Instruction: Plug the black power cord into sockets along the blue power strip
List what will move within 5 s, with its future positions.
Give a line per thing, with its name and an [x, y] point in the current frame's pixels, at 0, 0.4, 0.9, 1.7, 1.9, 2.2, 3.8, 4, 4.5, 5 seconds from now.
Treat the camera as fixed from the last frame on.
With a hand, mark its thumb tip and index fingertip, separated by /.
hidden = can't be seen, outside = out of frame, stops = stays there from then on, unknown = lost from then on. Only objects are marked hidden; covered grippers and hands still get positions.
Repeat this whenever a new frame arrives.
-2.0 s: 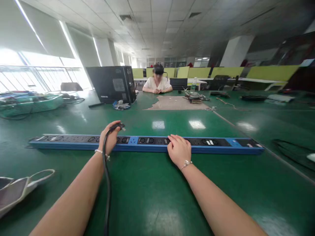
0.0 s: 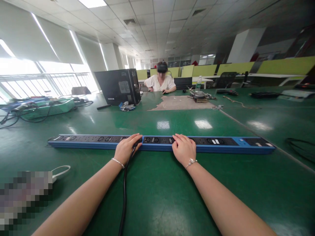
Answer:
black power cord: [125, 182] [124, 184] [125, 184] [97, 182] [98, 182] [98, 183] [103, 186] [103, 184] [104, 185] [106, 187]
left hand: [141, 144]/[142, 137] [142, 140]/[144, 135] [140, 139]/[142, 134] [113, 136]/[112, 131] [113, 136]/[112, 131] [114, 137]/[114, 132] [116, 135]/[115, 137] stops

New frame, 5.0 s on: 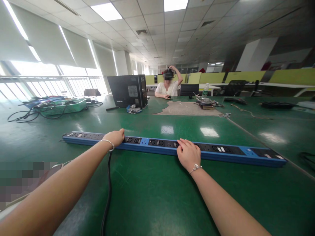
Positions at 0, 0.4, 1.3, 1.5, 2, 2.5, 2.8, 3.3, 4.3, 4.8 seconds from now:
black power cord: [110, 185] [110, 186] [110, 187] [111, 188] [109, 189] [111, 192] [110, 192] [109, 193] [127, 193] [128, 199]
left hand: [123, 134]/[122, 136] [123, 135]/[122, 136] [127, 135]/[122, 136] [126, 135]/[121, 137] [126, 135]/[122, 136] [126, 135]/[121, 137] [126, 136]/[123, 136] [125, 135]/[122, 138] [147, 137]/[143, 138] [148, 137]/[143, 138]
right hand: [181, 146]/[177, 142] [180, 146]/[177, 142] [173, 149]/[175, 143] [173, 149]/[175, 143] [173, 149]/[175, 143] [171, 151]/[168, 143] stops

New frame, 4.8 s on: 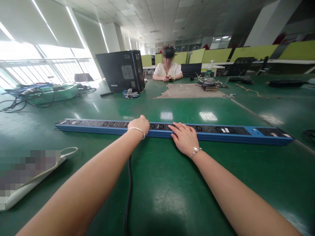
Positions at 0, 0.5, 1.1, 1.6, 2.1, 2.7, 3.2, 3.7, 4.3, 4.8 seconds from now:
black power cord: [131, 180] [131, 191] [133, 191] [133, 186] [134, 189] [132, 184] [130, 161] [140, 162] [149, 167] [151, 166]
left hand: [147, 121]/[142, 122] [147, 121]/[143, 121] [149, 122]/[143, 122] [145, 126]/[147, 127] [147, 125]/[146, 126] [148, 125]/[145, 127] [150, 116]/[148, 120] [159, 119]/[159, 117] [167, 121]/[167, 121] [169, 121]/[167, 122]
right hand: [173, 133]/[169, 127] [173, 135]/[169, 127] [173, 134]/[170, 127] [173, 135]/[170, 126] [173, 135]/[170, 126] [172, 134]/[170, 126] [173, 135]/[169, 126] [173, 135]/[173, 123] [173, 135]/[174, 123] [172, 135]/[170, 120]

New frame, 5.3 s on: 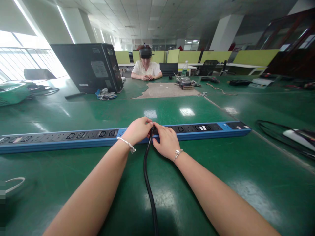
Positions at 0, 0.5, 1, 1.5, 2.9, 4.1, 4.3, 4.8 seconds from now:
black power cord: [146, 178] [145, 178] [146, 178] [146, 177] [147, 170] [210, 170] [209, 170] [203, 173]
left hand: [152, 124]/[153, 126] [148, 127]/[152, 123] [151, 131]/[156, 124] [150, 135]/[154, 124] [149, 132]/[150, 128] [159, 140]/[150, 128] stops
right hand: [154, 139]/[153, 123] [154, 140]/[153, 123] [155, 139]/[155, 126] [155, 139]/[154, 123] [149, 131]/[149, 127] [189, 117]/[186, 121] [189, 118]/[186, 121] [186, 123]/[184, 122]

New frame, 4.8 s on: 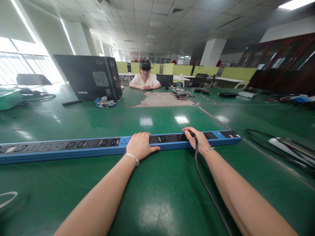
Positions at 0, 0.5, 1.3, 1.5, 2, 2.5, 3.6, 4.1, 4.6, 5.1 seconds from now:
black power cord: [203, 181] [201, 185] [202, 187] [202, 185] [232, 178] [232, 180] [233, 182] [232, 181] [233, 182] [246, 177]
right hand: [185, 132]/[182, 131] [187, 136]/[184, 130] [187, 135]/[186, 131] [188, 134]/[185, 132] [223, 128]/[215, 125] [215, 130]/[210, 129] [211, 133]/[210, 129] [212, 133]/[210, 131] [217, 131]/[213, 129] [227, 130]/[227, 131]

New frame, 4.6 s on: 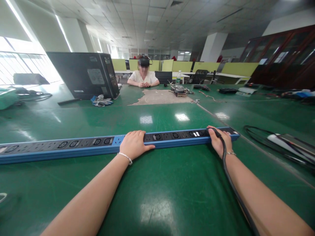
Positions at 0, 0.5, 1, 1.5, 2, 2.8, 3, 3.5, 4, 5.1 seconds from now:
black power cord: [229, 180] [243, 175] [241, 176] [238, 178] [236, 178] [237, 176] [234, 177] [230, 179] [228, 178] [225, 170]
right hand: [214, 128]/[210, 126] [224, 127]/[224, 128] [219, 128]/[219, 129] [217, 131]/[217, 129] [218, 132]/[219, 129] [220, 128]/[219, 127] [215, 129]/[215, 128] [210, 130]/[211, 129] stops

